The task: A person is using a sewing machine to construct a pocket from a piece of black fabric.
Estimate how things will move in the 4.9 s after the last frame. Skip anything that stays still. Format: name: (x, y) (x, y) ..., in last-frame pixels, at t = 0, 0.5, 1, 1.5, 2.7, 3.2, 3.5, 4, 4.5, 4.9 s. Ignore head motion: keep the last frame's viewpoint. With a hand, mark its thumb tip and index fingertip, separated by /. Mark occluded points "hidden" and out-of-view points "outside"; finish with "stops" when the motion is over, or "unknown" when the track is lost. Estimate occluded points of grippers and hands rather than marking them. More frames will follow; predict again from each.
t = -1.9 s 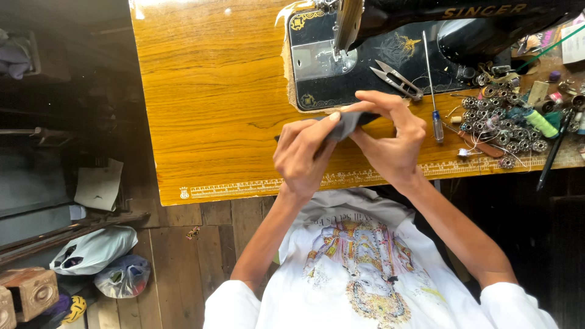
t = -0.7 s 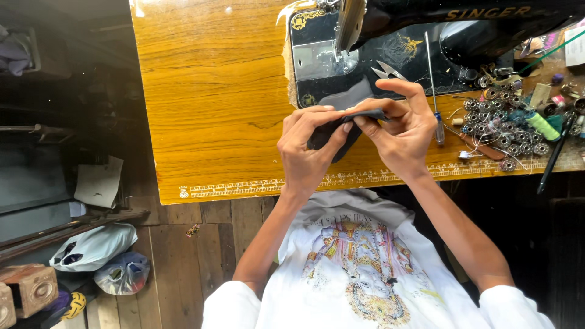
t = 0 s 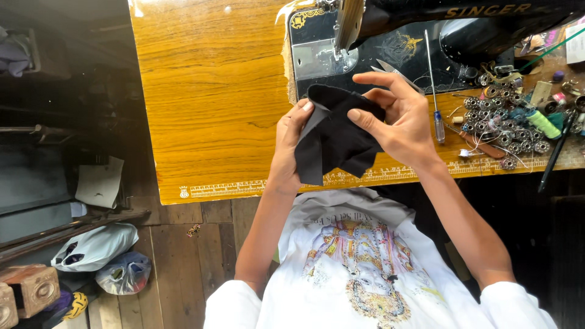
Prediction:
black fabric piece: (338, 133) (347, 142) (346, 143) (353, 133) (347, 158) (349, 159) stops
left hand: (314, 102)/(320, 103) (321, 106)/(327, 104) (325, 111)/(334, 104) (324, 108)/(330, 104) (337, 132)/(332, 117) (329, 130)/(331, 122) (328, 127)/(331, 121) (325, 130)/(333, 123) (321, 136)/(333, 123) (325, 138)/(338, 124)
right hand: (350, 111)/(357, 72) (363, 106)/(363, 80) (361, 110)/(362, 81) (362, 101)/(365, 78) (342, 115)/(333, 97) (346, 115)/(343, 114) (348, 112)/(344, 113) (357, 110)/(345, 116) (355, 117)/(344, 117) (343, 116)/(341, 112)

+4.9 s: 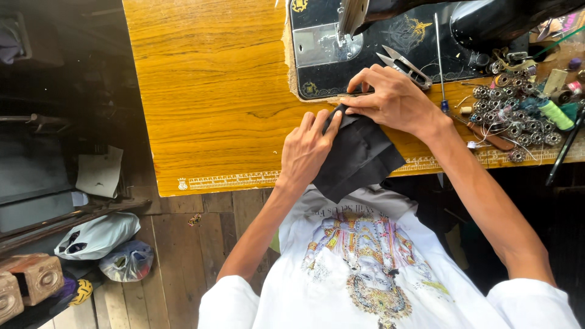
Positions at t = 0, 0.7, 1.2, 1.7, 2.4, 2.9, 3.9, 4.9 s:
black fabric piece: (355, 154) (356, 154) (349, 143) (348, 137) (349, 139) (342, 145) (340, 152) (347, 136)
left hand: (326, 130)/(340, 115) (340, 115)/(338, 104) (333, 106)/(332, 100) (319, 100)/(331, 102) (339, 108)/(334, 104) (339, 110)/(333, 101) (344, 113)/(336, 97) (339, 116)/(334, 100)
right hand: (346, 107)/(343, 103) (347, 108)/(349, 105) (345, 122)/(345, 62) (348, 107)/(349, 69) (343, 104)/(354, 75) (343, 106)/(348, 87) (351, 125)/(360, 72) (362, 105)/(387, 58)

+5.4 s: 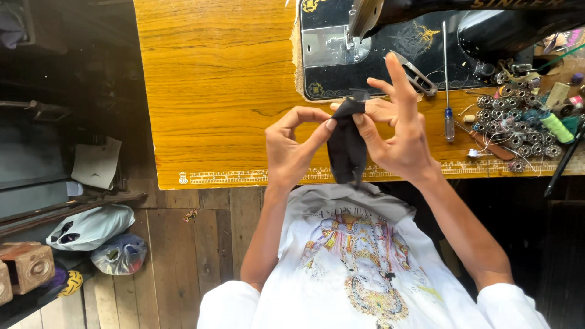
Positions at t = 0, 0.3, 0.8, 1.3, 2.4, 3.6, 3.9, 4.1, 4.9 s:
black fabric piece: (347, 140) (344, 140) (339, 138) (316, 123) (283, 84) (286, 80) (286, 77) (284, 77) (280, 73)
left hand: (332, 121)/(326, 120) (328, 123)/(324, 119) (319, 122)/(321, 119) (332, 95)/(331, 98) (348, 80)/(345, 70) (348, 109)/(347, 85) (347, 103)/(349, 85) (342, 93)/(348, 86) (350, 92)/(348, 78)
right hand: (358, 116)/(392, 64) (350, 111)/(375, 39) (335, 114)/(360, 48) (345, 119)/(378, 63) (356, 90)/(365, 64) (358, 90)/(358, 82) (361, 116)/(357, 83) (366, 93)/(359, 85) (369, 85)/(368, 79)

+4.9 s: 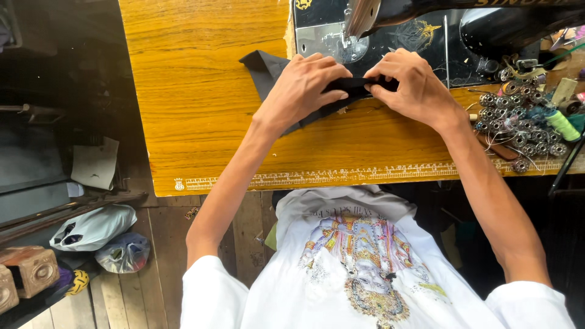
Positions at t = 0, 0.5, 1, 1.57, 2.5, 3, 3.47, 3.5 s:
black fabric piece: (274, 77) (280, 78) (284, 78) (283, 74) (282, 36) (286, 30) stops
left hand: (349, 95)/(346, 80) (327, 89)/(346, 84) (328, 94)/(348, 85) (327, 90)/(348, 80) (341, 91)/(345, 55) (348, 98)/(350, 53) stops
right hand: (369, 86)/(367, 80) (375, 91)/(365, 86) (372, 96)/(367, 90) (363, 92)/(356, 79) (404, 11)/(403, 22) unknown

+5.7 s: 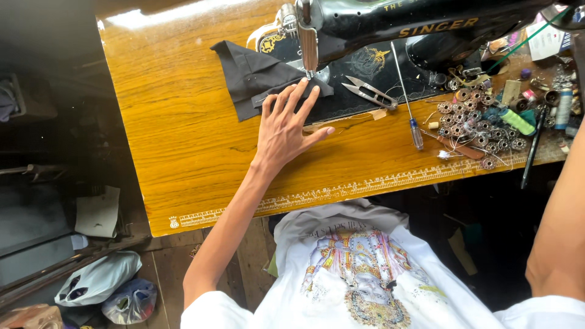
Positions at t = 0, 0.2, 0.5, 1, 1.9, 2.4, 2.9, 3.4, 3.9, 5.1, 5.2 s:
metal thread snips: (370, 92) (370, 92) (370, 92) (370, 92) (370, 92) (370, 92) (370, 92) (370, 92) (370, 92) (296, 156) (287, 166)
left hand: (333, 130)/(319, 90) (333, 131)/(319, 91) (332, 132)/(318, 92) (289, 61)/(281, 49) (296, 118)/(301, 138) (298, 86)/(296, 68) (297, 73)/(303, 59) (307, 81)/(301, 53) (315, 80)/(296, 57) (236, 167)/(238, 163) (234, 171)/(236, 167)

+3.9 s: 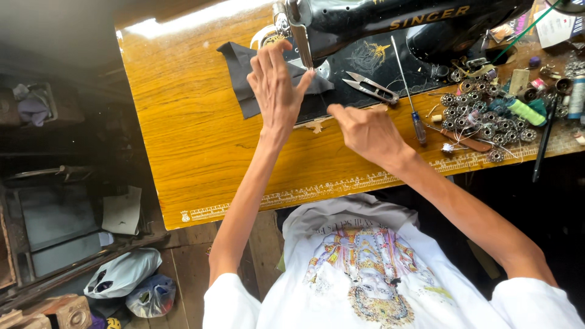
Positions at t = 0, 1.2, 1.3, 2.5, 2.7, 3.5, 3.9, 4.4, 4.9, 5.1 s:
metal thread snips: (371, 88) (293, 149) (283, 159) (353, 80) (356, 78) (384, 72) stops
left hand: (310, 74)/(288, 52) (233, 158)/(236, 155) (230, 162)/(233, 158) (300, 98)/(299, 94) (305, 74)/(304, 72) (304, 67)/(303, 70) stops
right hand: (343, 111)/(334, 114) (280, 153)/(282, 156) (269, 160)/(273, 167) (345, 88)/(357, 69) (346, 87)/(355, 63) (319, 62)/(325, 71) (316, 62)/(325, 71) (317, 62)/(323, 69) (317, 64)/(330, 71) (318, 63)/(328, 71)

